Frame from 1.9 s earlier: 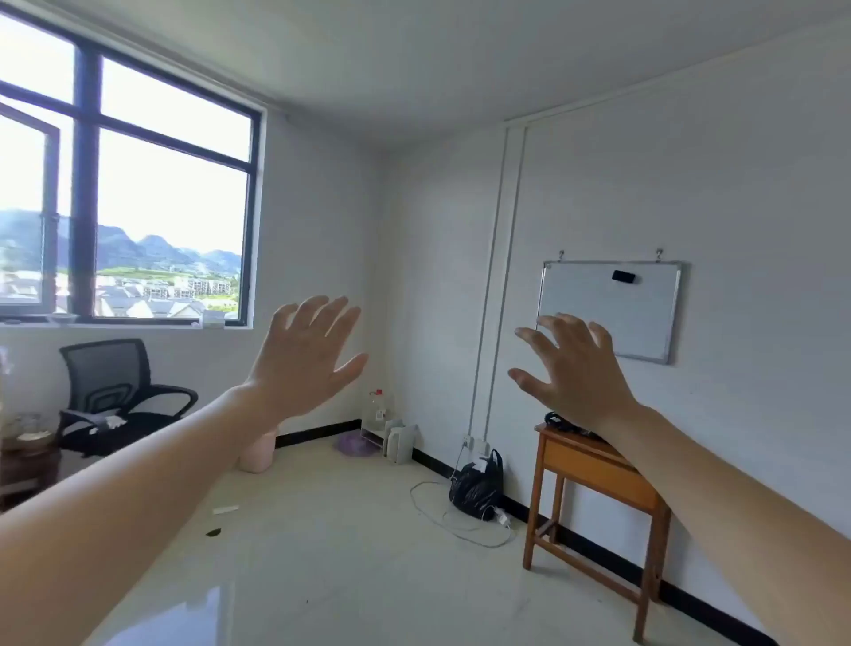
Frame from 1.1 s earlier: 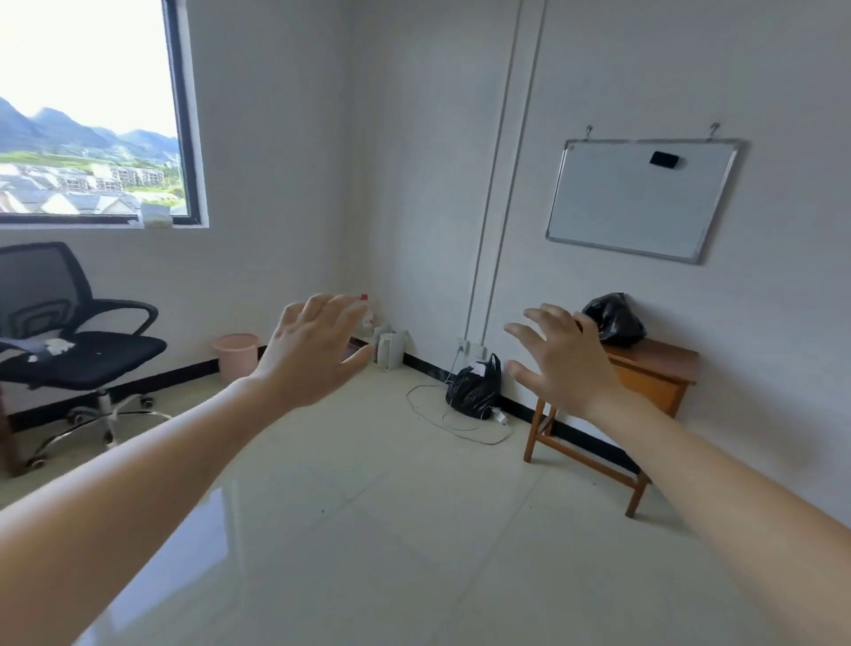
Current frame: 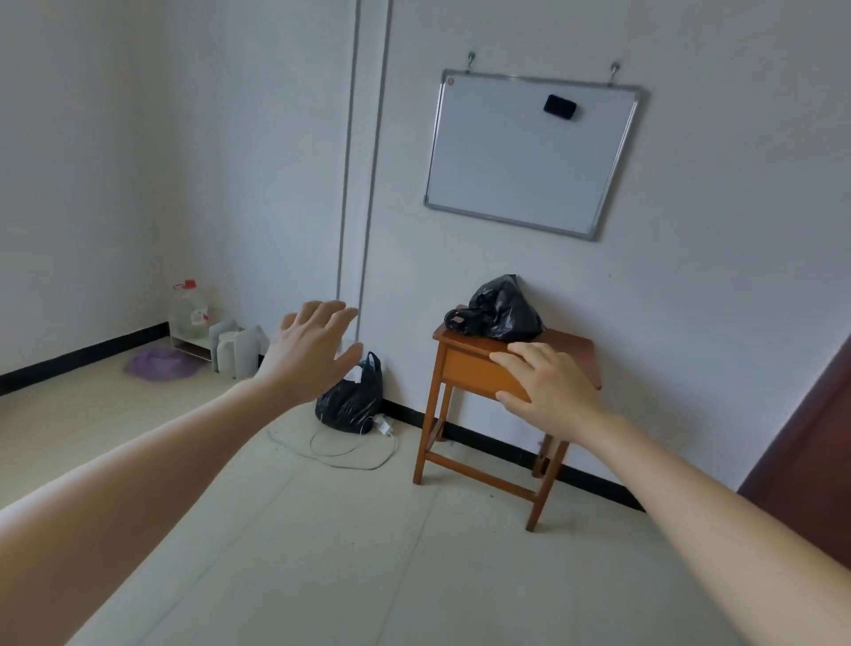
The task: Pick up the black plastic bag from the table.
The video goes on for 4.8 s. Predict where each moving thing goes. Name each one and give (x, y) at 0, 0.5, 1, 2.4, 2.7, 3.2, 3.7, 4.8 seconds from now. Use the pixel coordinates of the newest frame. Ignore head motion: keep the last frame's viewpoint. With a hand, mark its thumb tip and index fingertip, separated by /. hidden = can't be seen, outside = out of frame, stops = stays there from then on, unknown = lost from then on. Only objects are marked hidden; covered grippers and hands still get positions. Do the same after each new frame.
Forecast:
black plastic bag: (499, 312) (499, 312) (499, 312) (504, 309) (508, 320) (515, 319) (515, 332) (394, 361)
left hand: (359, 342)/(353, 307) (504, 317)/(495, 301) (514, 306)/(498, 299) (501, 285)/(484, 285) (512, 291)/(490, 292) (510, 290)/(496, 297) (502, 311)/(496, 311) (363, 327)/(359, 328)
right hand: (496, 387)/(492, 347) (579, 356)/(577, 333) (557, 333)/(553, 317) (511, 314)/(507, 305) (529, 326)/(525, 318) (507, 297)/(500, 285) (514, 308)/(507, 296) (375, 308)/(370, 307)

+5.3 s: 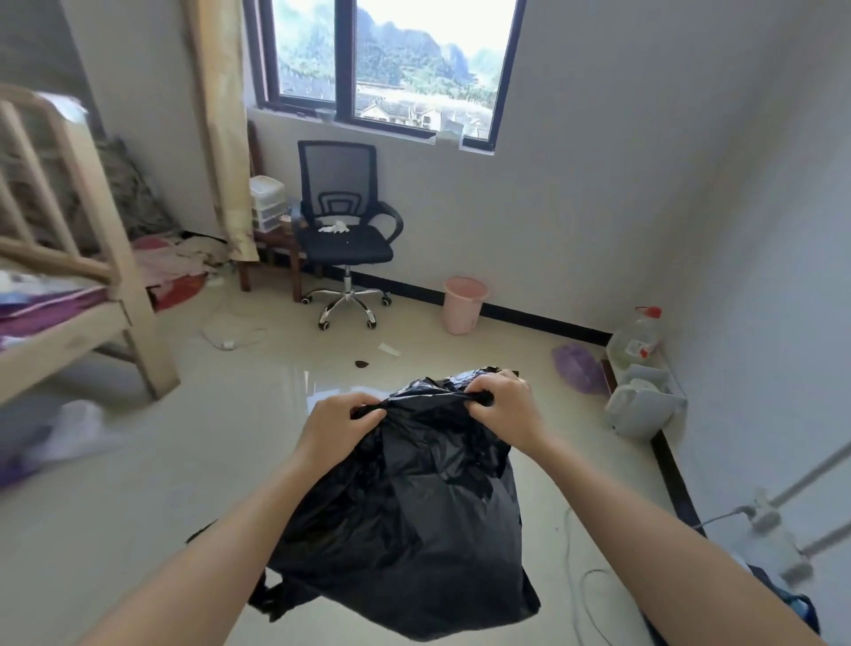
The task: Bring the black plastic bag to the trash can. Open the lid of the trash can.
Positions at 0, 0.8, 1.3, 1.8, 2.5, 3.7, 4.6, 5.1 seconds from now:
black plastic bag: (406, 513) (374, 319) (394, 272) (437, 256) (462, 239) (466, 285) (459, 327) (459, 327)
left hand: (381, 412)/(382, 404) (357, 272)/(358, 272) (390, 244)/(391, 245) (428, 232)/(430, 233) (458, 220)/(459, 221) (462, 267)/(462, 270) (458, 307)/(458, 299) (454, 303)/(454, 292)
right hand: (468, 399)/(464, 393) (410, 268)/(408, 266) (434, 243)/(434, 242) (467, 229)/(466, 228) (490, 225)/(488, 224) (486, 273)/(484, 274) (479, 300)/(477, 295) (473, 307)/(468, 299)

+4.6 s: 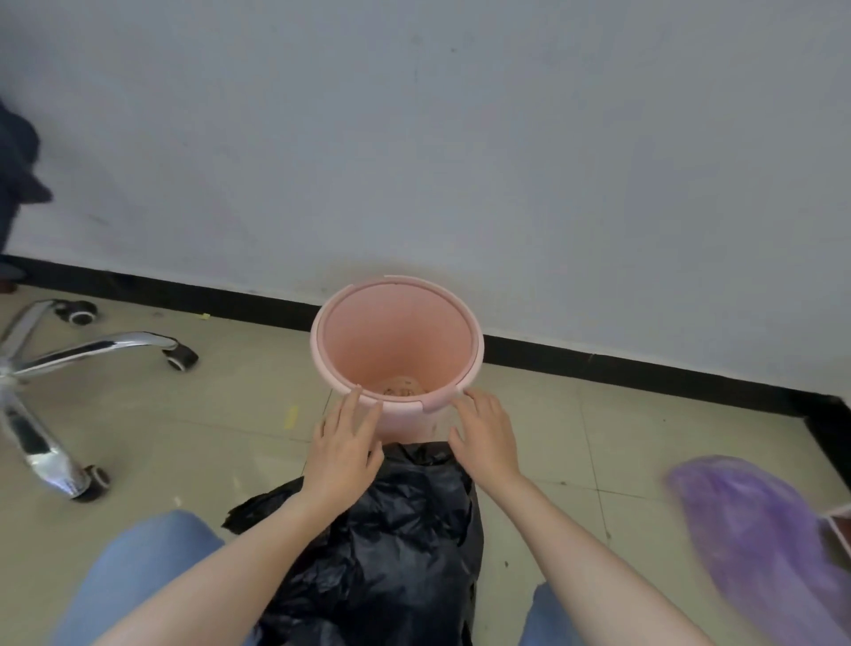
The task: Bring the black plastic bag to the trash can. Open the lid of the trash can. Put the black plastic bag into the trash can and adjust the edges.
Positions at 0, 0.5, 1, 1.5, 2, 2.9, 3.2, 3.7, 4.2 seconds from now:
black plastic bag: (392, 553) (392, 553) (392, 553) (392, 553) (392, 553) (392, 553) (375, 588) (383, 589) (459, 520)
pink trash can ring lid: (396, 341) (396, 341) (426, 359) (422, 326) (439, 219) (445, 213) stops
pink trash can: (396, 360) (407, 361) (426, 377) (416, 370) (414, 368) (410, 335) stops
left hand: (370, 463)/(372, 417) (356, 442)/(356, 384) (348, 484)/(350, 399) (361, 440)/(350, 377) (359, 440)/(357, 378) (361, 460)/(335, 412) (373, 507)/(358, 458) (398, 526)/(397, 475) (474, 470)/(479, 444)
right hand: (458, 428)/(451, 397) (436, 444)/(412, 407) (409, 433)/(404, 406) (421, 356)/(410, 326) (476, 186)/(480, 172) (426, 459)/(423, 455) (419, 521)/(431, 469) (451, 542)/(443, 526) (515, 446)/(509, 448)

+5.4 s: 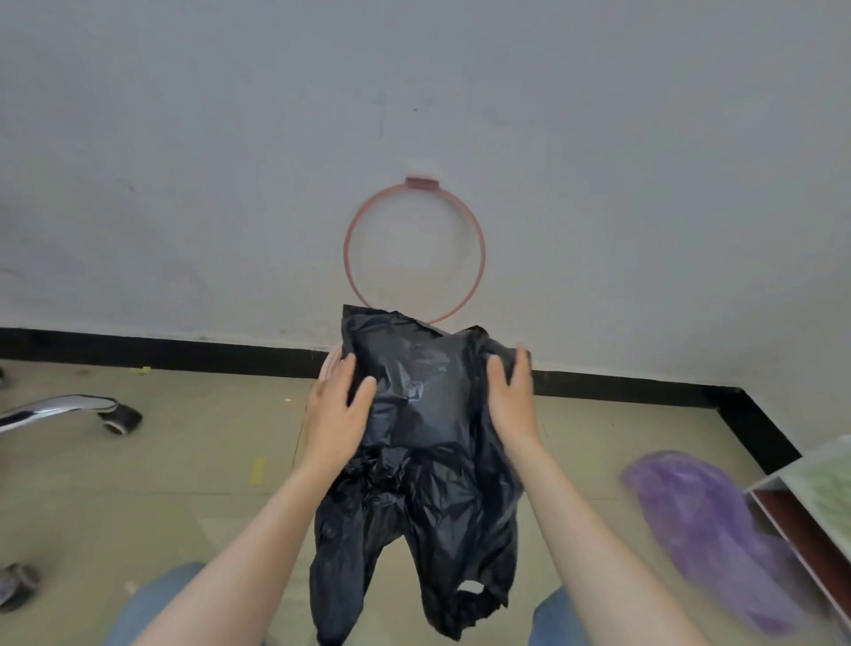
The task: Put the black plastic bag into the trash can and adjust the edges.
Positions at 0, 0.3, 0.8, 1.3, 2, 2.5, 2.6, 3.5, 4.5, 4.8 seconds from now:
black plastic bag: (418, 446) (415, 465) (405, 471) (398, 462) (409, 463) (412, 454) (409, 451) (403, 405) (400, 396) (402, 389)
left hand: (370, 375)/(352, 348) (403, 454)/(382, 401) (377, 452)/(379, 434) (350, 382)/(360, 379) (407, 478)/(394, 420) (391, 439)/(368, 453) (387, 417)/(368, 437) (366, 397)/(345, 342) (334, 460)/(350, 399) (360, 439)/(403, 403)
right hand: (488, 356)/(517, 339) (412, 430)/(422, 388) (412, 441)/(419, 446) (438, 483)/(472, 418) (420, 428)/(425, 428) (419, 521)/(440, 439) (440, 504)/(460, 430) (466, 402)/(449, 366) (511, 431)/(492, 419) (482, 434)/(449, 400)

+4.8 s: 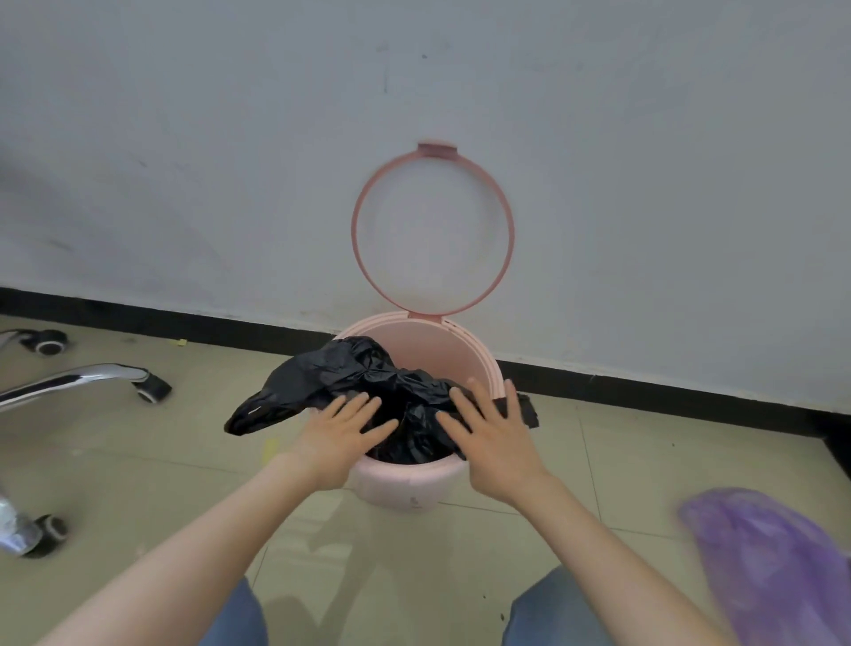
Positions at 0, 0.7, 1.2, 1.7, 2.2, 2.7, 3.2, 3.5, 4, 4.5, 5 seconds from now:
black plastic bag: (386, 397) (381, 409) (382, 412) (389, 425) (392, 413) (415, 407) (417, 423) (379, 450) (370, 455) (372, 466) (368, 472)
pink trash can: (416, 408) (416, 408) (416, 408) (416, 408) (416, 408) (393, 388) (386, 407) (372, 452) (370, 456) (365, 458) (354, 465)
left hand: (343, 445)/(397, 409) (368, 470)/(369, 468) (408, 459)/(398, 468) (397, 541)/(413, 508) (424, 494)/(421, 455) (425, 485)/(428, 446) (425, 447)/(413, 399) (343, 414)/(322, 369) (320, 445)/(289, 408) (329, 506)/(271, 442) (332, 552)/(270, 464)
right hand: (484, 455)/(449, 410) (497, 449)/(482, 435) (481, 494)/(487, 489) (511, 506)/(500, 489) (470, 446)/(470, 429) (475, 409)/(488, 362) (475, 430)/(481, 371) (467, 451)/(461, 387) (467, 450)/(459, 388) (466, 450)/(459, 389) (407, 509)/(417, 493)

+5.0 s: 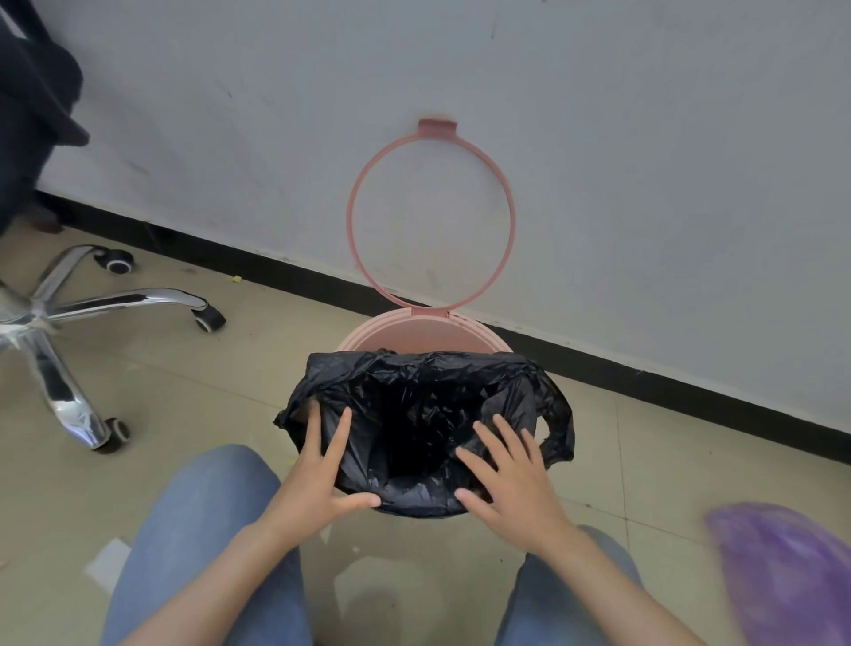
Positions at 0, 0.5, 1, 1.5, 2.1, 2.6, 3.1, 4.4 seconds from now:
pink trash can: (423, 416) (429, 415) (430, 416) (423, 416) (417, 415) (420, 417) (423, 430) (425, 439)
left hand: (381, 493)/(334, 403) (353, 526)/(399, 423) (363, 410)/(371, 361) (353, 323)/(351, 331) (386, 354)/(371, 332) (375, 359)/(372, 308) (353, 369)/(369, 315) (395, 392)/(417, 351)
right hand: (460, 467)/(464, 455) (475, 523)/(470, 467) (489, 392)/(499, 358) (482, 401)/(492, 354) (470, 398)/(488, 353) (469, 393)/(486, 351) (487, 333)/(483, 334) (465, 449)/(461, 410)

